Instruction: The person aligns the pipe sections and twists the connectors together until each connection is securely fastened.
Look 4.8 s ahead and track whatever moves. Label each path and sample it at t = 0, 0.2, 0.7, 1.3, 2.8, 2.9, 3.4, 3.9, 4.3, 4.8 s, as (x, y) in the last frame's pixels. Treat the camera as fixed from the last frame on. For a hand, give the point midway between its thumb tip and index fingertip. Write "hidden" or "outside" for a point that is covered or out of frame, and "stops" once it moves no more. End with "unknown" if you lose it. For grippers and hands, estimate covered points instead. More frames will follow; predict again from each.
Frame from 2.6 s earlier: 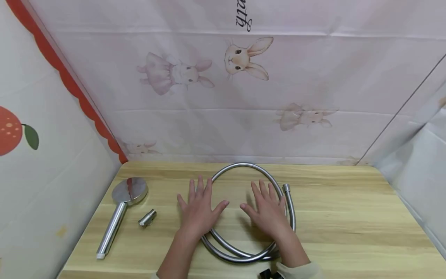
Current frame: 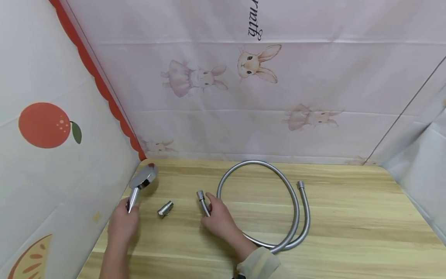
chrome handheld shower head: (135, 192) (141, 185) (182, 180) (195, 183) (190, 180) (191, 180) (193, 178) stops
left hand: (131, 200) (139, 194) (185, 191) (199, 192) (196, 185) (197, 185) (201, 188) stops
right hand: (202, 207) (202, 210) (211, 212) (215, 211) (214, 213) stops

